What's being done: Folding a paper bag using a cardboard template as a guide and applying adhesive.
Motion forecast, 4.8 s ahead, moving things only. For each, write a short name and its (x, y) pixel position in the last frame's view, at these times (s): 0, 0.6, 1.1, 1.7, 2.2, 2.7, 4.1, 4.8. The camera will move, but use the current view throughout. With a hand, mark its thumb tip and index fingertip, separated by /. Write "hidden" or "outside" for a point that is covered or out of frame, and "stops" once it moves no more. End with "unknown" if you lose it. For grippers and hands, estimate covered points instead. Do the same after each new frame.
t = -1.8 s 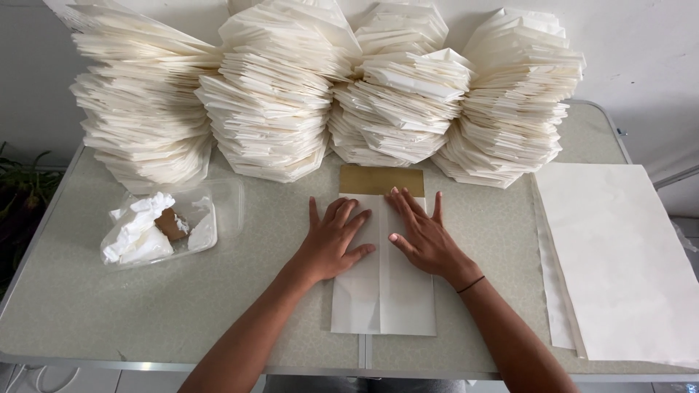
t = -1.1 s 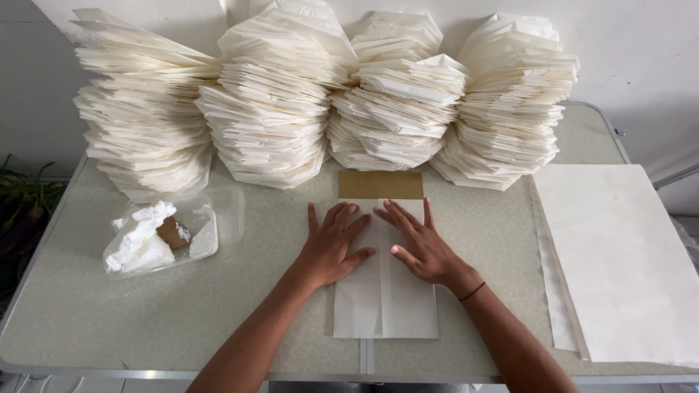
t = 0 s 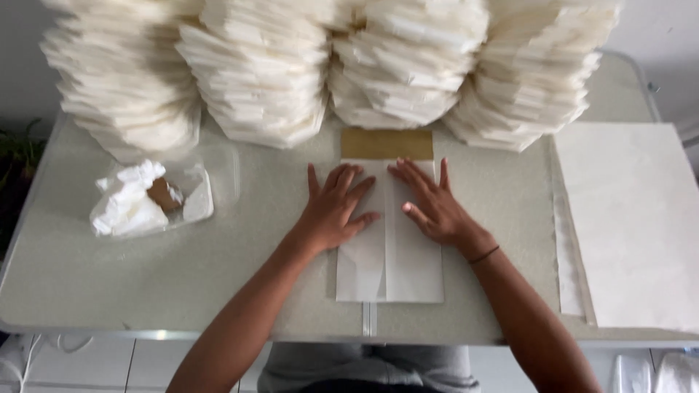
left hand: (377, 213)/(371, 181) (378, 215)/(371, 182) (376, 218)/(371, 182) (376, 218)/(372, 183) (376, 217)/(371, 183) (375, 217)/(371, 183) (377, 218)/(371, 184) (385, 208)/(386, 186)
right hand: (402, 208)/(395, 166) (407, 212)/(398, 162) (407, 218)/(396, 163) (393, 217)/(392, 165) (406, 211)/(397, 159) (412, 211)/(397, 163) (383, 213)/(406, 153) (397, 221)/(416, 152)

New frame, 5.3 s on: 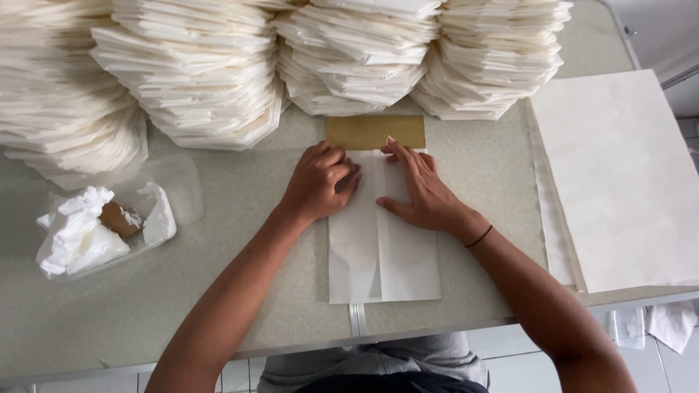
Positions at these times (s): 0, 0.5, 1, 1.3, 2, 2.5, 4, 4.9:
brown cardboard template: (376, 132) (376, 132) (376, 132) (376, 132) (376, 132) (376, 132) (373, 144) (364, 140)
right hand: (379, 203)/(387, 141) (378, 211)/(386, 147) (378, 221)/(382, 154) (374, 245)/(372, 165) (373, 267)/(366, 187) (374, 297)/(358, 205) (387, 220)/(383, 154) (380, 211)/(381, 152)

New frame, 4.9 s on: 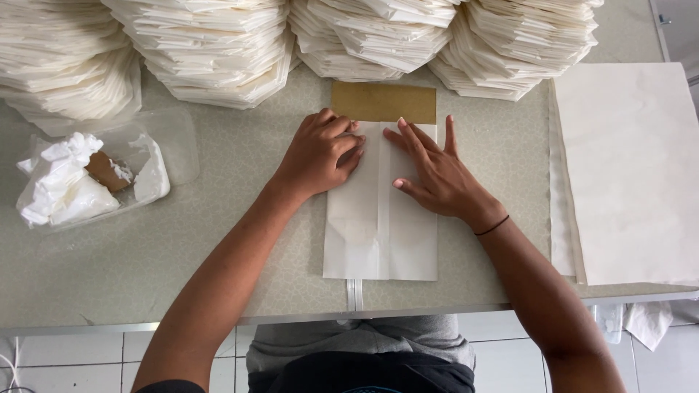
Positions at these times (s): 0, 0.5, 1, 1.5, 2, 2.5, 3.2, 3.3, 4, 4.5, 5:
left hand: (360, 152)/(359, 147) (359, 151)/(355, 150) (362, 162)/(364, 144) (358, 170)/(360, 145) (356, 246)/(384, 182) (341, 299)/(403, 211) (349, 281)/(378, 183) (359, 246)/(372, 171) (346, 174)/(359, 157) (342, 188)/(362, 163) (364, 240)/(380, 163)
right hand: (388, 186)/(394, 123) (396, 238)/(378, 174) (400, 187)/(416, 114) (409, 174)/(422, 108) (406, 176)/(408, 122) (408, 174)/(410, 120) (407, 263)/(398, 168) (406, 289)/(391, 179) (410, 256)/(396, 239) (426, 249)/(415, 187) (405, 198)/(421, 139)

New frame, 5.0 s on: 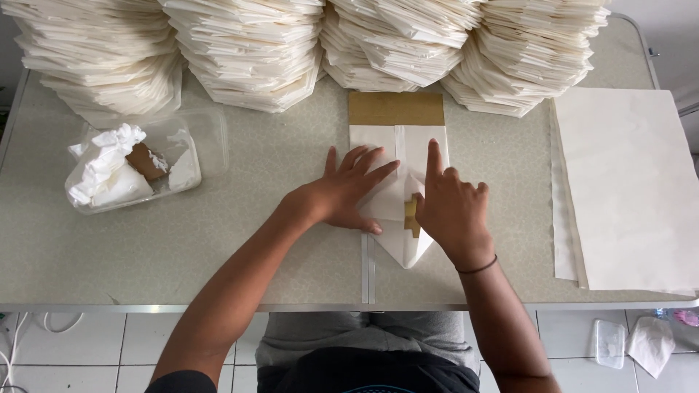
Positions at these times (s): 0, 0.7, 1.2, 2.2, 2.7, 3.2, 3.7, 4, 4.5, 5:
left hand: (380, 235)/(397, 166) (381, 215)/(393, 161) (381, 215)/(396, 161) (404, 193)/(397, 179) (409, 190)/(418, 169) (410, 174)/(416, 168) (407, 164)/(410, 160) (403, 185)/(408, 154) (408, 190)/(417, 162) (414, 170)/(415, 168)
right hand: (419, 199)/(435, 145) (455, 216)/(448, 154) (437, 218)/(446, 152) (417, 203)/(424, 143) (427, 194)/(423, 144) (430, 193)/(424, 145) (423, 195)/(420, 150) (422, 194)/(420, 151) (426, 183)/(420, 150) (425, 185)/(420, 152)

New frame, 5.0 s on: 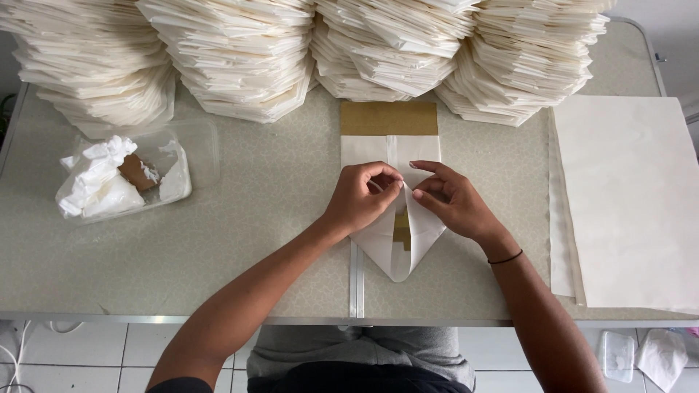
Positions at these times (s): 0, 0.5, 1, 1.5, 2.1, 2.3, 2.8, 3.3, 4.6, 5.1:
left hand: (401, 184)/(403, 182) (396, 181)/(401, 177) (389, 184)/(398, 170) (371, 207)/(379, 175) (373, 196)/(377, 172) (376, 197)/(379, 174) (394, 196)/(399, 174) (394, 193)/(405, 172) (402, 200)/(415, 168) (401, 183)/(407, 166)
right hand: (414, 198)/(409, 165) (413, 208)/(410, 166) (414, 212)/(415, 166) (420, 206)/(419, 162) (405, 191)/(422, 158) (400, 187)/(421, 157) (407, 191)/(421, 156) (398, 217)/(415, 153) (410, 208)/(421, 153) (414, 194)/(418, 152)

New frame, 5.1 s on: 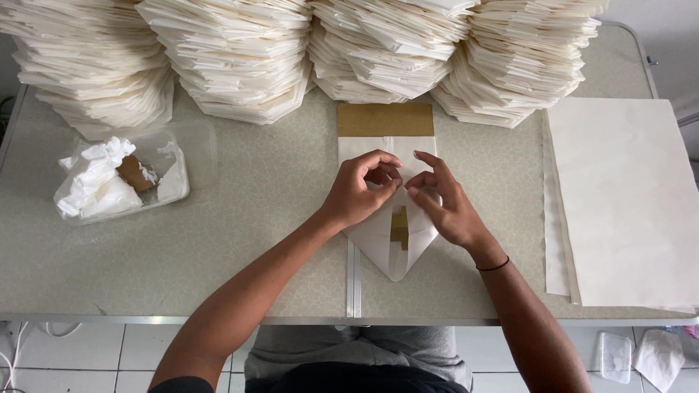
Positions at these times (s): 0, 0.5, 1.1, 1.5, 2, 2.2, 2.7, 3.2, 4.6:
white paper bag: (391, 205) (391, 205) (391, 205) (391, 205) (390, 206) (390, 206) (392, 206) (396, 204) (377, 206)
left hand: (397, 184)/(403, 167) (393, 181)/(400, 169) (400, 181)/(404, 171) (397, 190)/(403, 168) (393, 199)/(407, 170) (392, 196)/(406, 168) (395, 197)/(408, 169) (394, 191)/(407, 172) (381, 185)/(388, 163)
right hand: (410, 194)/(414, 153) (408, 203)/(409, 159) (397, 198)/(411, 154) (405, 195)/(413, 155) (410, 193)/(415, 158) (406, 194)/(410, 160) (413, 187)/(416, 156) (415, 192)/(415, 160) (391, 195)/(399, 159)

